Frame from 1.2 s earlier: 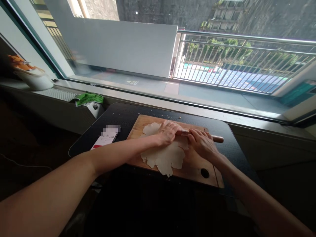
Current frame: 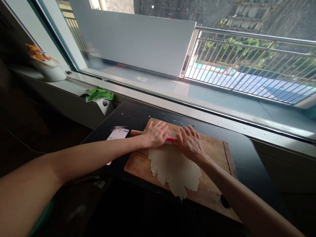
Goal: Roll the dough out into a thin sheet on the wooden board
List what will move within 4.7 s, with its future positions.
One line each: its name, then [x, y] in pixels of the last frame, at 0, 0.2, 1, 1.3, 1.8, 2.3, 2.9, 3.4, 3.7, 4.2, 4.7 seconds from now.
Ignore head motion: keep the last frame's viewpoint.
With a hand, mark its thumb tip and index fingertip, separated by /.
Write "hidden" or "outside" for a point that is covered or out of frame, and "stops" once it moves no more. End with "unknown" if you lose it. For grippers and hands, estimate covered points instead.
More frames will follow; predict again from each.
wooden rolling pin: [164, 140] [166, 135] [166, 139] [167, 129] [167, 128] [167, 130] [165, 143] [165, 143] [166, 136] stops
left hand: [169, 130]/[169, 125] [169, 125]/[169, 119] [169, 132]/[170, 124] [169, 121]/[168, 116] [169, 122]/[168, 118] [169, 123]/[167, 116] [165, 141]/[168, 135] [169, 143]/[171, 133] [172, 133]/[171, 125] [172, 133]/[172, 123] [173, 133]/[173, 122]
right hand: [179, 132]/[180, 127] [179, 127]/[180, 123] [178, 133]/[177, 127] [180, 122]/[181, 117] [179, 122]/[180, 119] [182, 125]/[182, 121] [181, 150]/[179, 140] [180, 153]/[179, 141] [181, 140]/[182, 132] stops

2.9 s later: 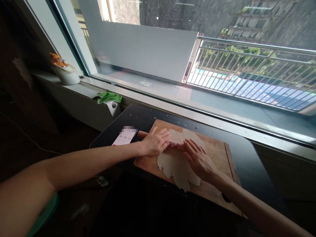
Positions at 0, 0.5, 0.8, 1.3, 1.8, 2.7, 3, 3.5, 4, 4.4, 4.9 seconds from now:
wooden rolling pin: [169, 143] [169, 143] [170, 137] [171, 137] [171, 137] [170, 149] [184, 149] stops
left hand: [169, 141]/[172, 136] [174, 143]/[175, 135] [176, 134]/[175, 127] [176, 134]/[176, 126] [177, 134]/[177, 124] [166, 158]/[174, 146] [163, 144]/[166, 139] [178, 142]/[179, 131] [176, 145]/[178, 134] [174, 149]/[177, 136] [175, 147]/[178, 134]
right hand: [184, 150]/[182, 141] [184, 152]/[182, 142] [184, 140]/[185, 133] [183, 140]/[185, 133] [184, 139]/[186, 132] [190, 160]/[182, 149] [204, 161]/[198, 153] [195, 153]/[196, 142] [199, 157]/[199, 145] [197, 161]/[198, 145] [196, 155]/[197, 141]

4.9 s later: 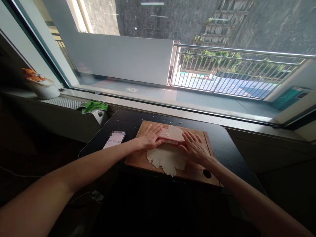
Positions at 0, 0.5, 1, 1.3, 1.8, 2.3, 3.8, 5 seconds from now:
wooden rolling pin: [171, 142] [171, 141] [170, 143] [170, 144] [170, 144] [173, 134] [204, 144] [175, 137]
left hand: [162, 142]/[163, 130] [162, 144]/[163, 130] [160, 147]/[162, 133] [159, 151]/[162, 137] [160, 149]/[162, 136] [162, 119]/[161, 122] [147, 140]/[146, 140] [166, 130]/[164, 122]
right hand: [180, 145]/[180, 133] [180, 146]/[181, 134] [181, 149]/[181, 136] [182, 155]/[179, 141] [181, 152]/[179, 140] [177, 137]/[176, 136] [203, 145]/[202, 141] [172, 133]/[171, 128]

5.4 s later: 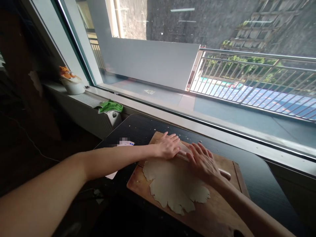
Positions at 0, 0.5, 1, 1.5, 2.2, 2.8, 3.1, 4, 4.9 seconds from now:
wooden rolling pin: [192, 159] [191, 158] [190, 152] [190, 150] [189, 148] [189, 149] [188, 148] [188, 147] [188, 145]
left hand: [181, 146]/[181, 138] [179, 143]/[179, 136] [178, 140]/[178, 136] [177, 135]/[177, 130] [176, 133]/[176, 129] [174, 134]/[175, 131] [173, 132]/[173, 128] [173, 129]/[174, 128] [175, 130]/[174, 128]
right hand: [189, 150]/[189, 143] [190, 148]/[188, 144] [189, 145]/[188, 141] [189, 142]/[189, 138] [190, 139]/[190, 136] [187, 142]/[187, 140] [188, 140]/[188, 141] [188, 137]/[189, 143] [189, 137]/[188, 142]

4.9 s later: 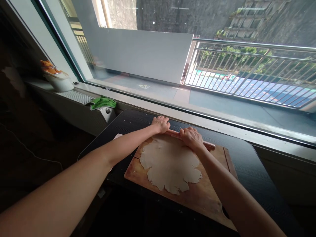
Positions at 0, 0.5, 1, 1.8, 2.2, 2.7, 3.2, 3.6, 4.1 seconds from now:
wooden rolling pin: [182, 136] [182, 148] [181, 149] [180, 142] [179, 140] [178, 140] [177, 139] [179, 145] [178, 145]
left hand: [169, 122]/[168, 121] [165, 142]/[165, 135] [170, 138]/[171, 132] [170, 129]/[169, 122] [170, 126]/[168, 119] [168, 128]/[168, 122] [169, 127]/[169, 120] [169, 137]/[169, 128] [167, 138]/[170, 129]
right hand: [182, 128]/[182, 133] [182, 148]/[181, 144] [190, 144]/[189, 142] [188, 138]/[189, 132] [187, 133]/[189, 128] [186, 136]/[188, 130] [186, 137]/[187, 129] [186, 147]/[184, 136] [184, 147]/[184, 136]

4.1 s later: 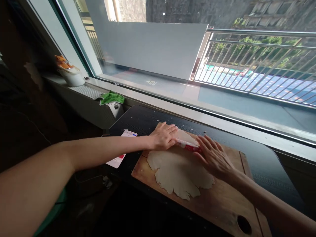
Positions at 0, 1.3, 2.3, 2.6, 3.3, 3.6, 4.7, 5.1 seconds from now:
wooden rolling pin: [188, 146] [187, 139] [183, 148] [197, 149] [206, 157] [214, 155] [219, 160] [220, 160]
sheet of pale dough: [180, 167] [180, 167] [180, 167] [178, 166] [179, 165] [187, 165] [192, 171] [192, 171]
left hand: [176, 138]/[178, 129] [175, 133]/[176, 127] [150, 132]/[154, 131] [154, 141]/[155, 142] [159, 150]/[160, 143] [167, 156]/[166, 141] [172, 144]/[171, 138] [174, 144]/[175, 142]
right hand: [194, 149]/[194, 137] [190, 144]/[191, 134] [197, 163]/[188, 149] [212, 165]/[208, 159] [211, 174]/[210, 168] [218, 172]/[217, 167] [222, 175]/[224, 169] [224, 175]/[224, 173]

